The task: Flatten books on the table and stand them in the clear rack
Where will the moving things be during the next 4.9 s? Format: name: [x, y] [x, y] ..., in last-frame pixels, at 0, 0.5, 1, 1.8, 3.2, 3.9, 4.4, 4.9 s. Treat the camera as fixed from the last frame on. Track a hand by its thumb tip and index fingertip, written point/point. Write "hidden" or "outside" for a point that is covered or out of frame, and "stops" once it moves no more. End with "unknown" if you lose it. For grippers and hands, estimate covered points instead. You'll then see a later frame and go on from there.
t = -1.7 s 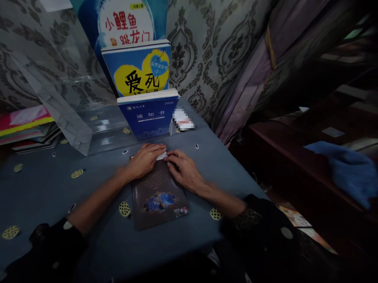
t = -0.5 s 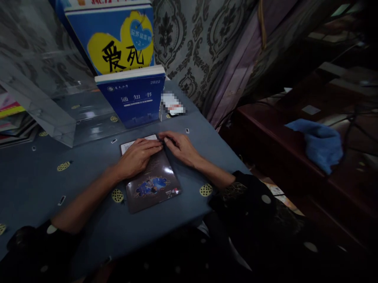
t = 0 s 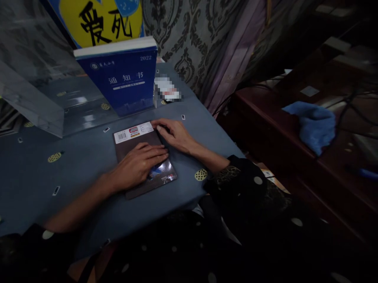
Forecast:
paperback book with blue illustrated front and dark brown back: [144, 159] [144, 159] [144, 159] [144, 159] [144, 159] [145, 160] [153, 187] [156, 204]
left hand: [153, 161]/[170, 158] [158, 183]/[181, 178] [130, 142]/[143, 135] [106, 159]/[120, 154] [165, 194]/[176, 184] [170, 190]/[181, 172] [180, 220]/[190, 209] [172, 241]/[187, 230]
right hand: [157, 127]/[148, 126] [157, 129]/[148, 127] [156, 129]/[147, 127] [155, 132]/[147, 130] [156, 132]/[148, 131] [148, 132]/[140, 125] [158, 157]/[148, 147] [180, 170]/[164, 157]

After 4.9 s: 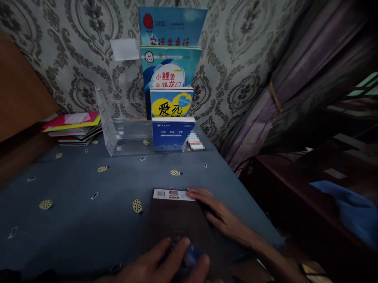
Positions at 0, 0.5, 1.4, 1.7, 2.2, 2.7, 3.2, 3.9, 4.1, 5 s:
paperback book with blue illustrated front and dark brown back: [179, 232] [200, 200] [170, 191] stops
left hand: outside/[204, 275] [181, 211]/[217, 191] [154, 173]/[157, 167] [155, 178]/[156, 168] [167, 172]/[173, 165] [174, 170]/[181, 165] [182, 213]/[193, 200] [181, 221]/[199, 216] [180, 221]/[198, 216] [184, 223]/[197, 215]
right hand: [200, 212]/[187, 194] [195, 198]/[186, 190] [187, 197]/[182, 183] [179, 179]/[175, 167] [180, 173]/[177, 159] [183, 172]/[180, 156] [182, 171]/[177, 162] [177, 172]/[175, 161] [177, 172]/[175, 161] [159, 178]/[153, 167]

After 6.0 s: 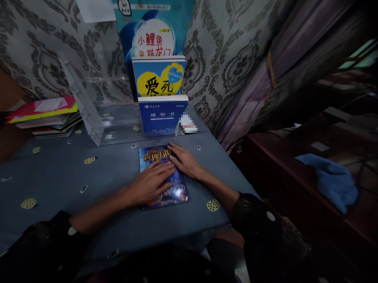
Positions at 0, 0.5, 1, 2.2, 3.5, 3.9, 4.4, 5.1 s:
paperback book with blue illustrated front and dark brown back: [162, 176] [162, 176] [152, 173] [153, 172] [162, 171] stops
left hand: [172, 183]/[177, 171] [157, 164]/[159, 154] [173, 165]/[166, 151] [173, 163]/[169, 162] [159, 162]/[156, 153] [180, 194]/[176, 174] [180, 190]/[177, 181] [180, 191]/[177, 180]
right hand: [169, 156]/[165, 146] [172, 154]/[166, 146] [181, 147]/[175, 145] [187, 143]/[181, 140] [168, 150]/[162, 144] [168, 155]/[161, 149] [179, 179]/[171, 167] [180, 188]/[172, 169]

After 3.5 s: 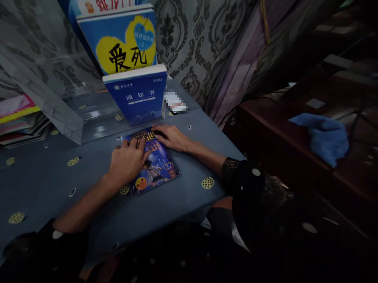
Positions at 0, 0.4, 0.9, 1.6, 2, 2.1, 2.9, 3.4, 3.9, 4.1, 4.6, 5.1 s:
left hand: [148, 150]/[143, 141] [173, 179]/[167, 160] [172, 175]/[168, 166] [172, 176]/[169, 165] [168, 167]/[169, 159] [166, 162]/[167, 154] [152, 142]/[153, 133] [137, 147]/[137, 138] [136, 148]/[137, 138] [136, 148]/[137, 138] [126, 143]/[132, 134] [149, 155]/[151, 141]
right hand: [155, 136]/[149, 130] [156, 142]/[149, 135] [170, 164]/[161, 153] [172, 174]/[162, 155] [172, 176]/[163, 150] [172, 176]/[163, 150] [172, 176]/[162, 153] [152, 162]/[143, 147] [152, 139]/[147, 128] [153, 137]/[147, 129] [154, 136]/[147, 129] [154, 134]/[145, 128]

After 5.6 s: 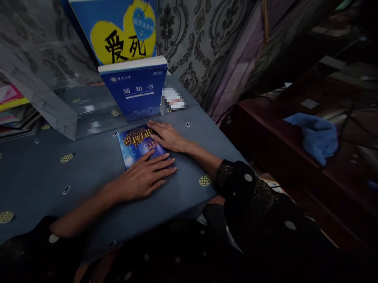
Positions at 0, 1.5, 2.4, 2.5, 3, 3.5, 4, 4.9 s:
left hand: [165, 180]/[179, 171] [125, 141]/[130, 138] [148, 131]/[154, 125] [148, 131]/[154, 125] [148, 131]/[155, 126] [153, 140]/[161, 133] [156, 148]/[166, 141] [167, 181]/[183, 170]
right hand: [149, 135]/[145, 125] [155, 139]/[151, 130] [155, 140]/[151, 130] [155, 140]/[151, 130] [156, 140]/[152, 131] [161, 143]/[153, 137] [166, 150]/[157, 146] [183, 179]/[170, 174]

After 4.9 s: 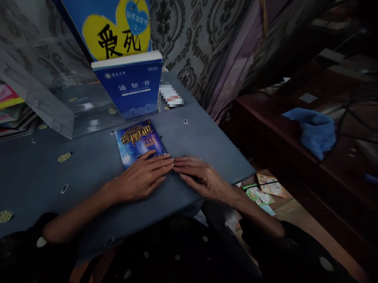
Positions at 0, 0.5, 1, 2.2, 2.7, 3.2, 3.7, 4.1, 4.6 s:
paperback book with blue illustrated front and dark brown back: [144, 153] [144, 153] [144, 153] [142, 155] [147, 151] [141, 133] [153, 154] stops
left hand: [165, 178]/[181, 166] [166, 189]/[176, 174] [143, 194]/[153, 181] [129, 130]/[131, 129] [134, 119]/[129, 119] [123, 141]/[134, 133] [136, 164]/[155, 160] [134, 168]/[155, 163] [132, 167]/[156, 162]
right hand: [180, 176]/[168, 171] [182, 174]/[171, 171] [160, 181]/[149, 176] [152, 151]/[147, 134] [157, 130]/[153, 122] [163, 125]/[153, 122] [177, 156]/[159, 153] [132, 151]/[121, 145] [141, 140]/[143, 123]

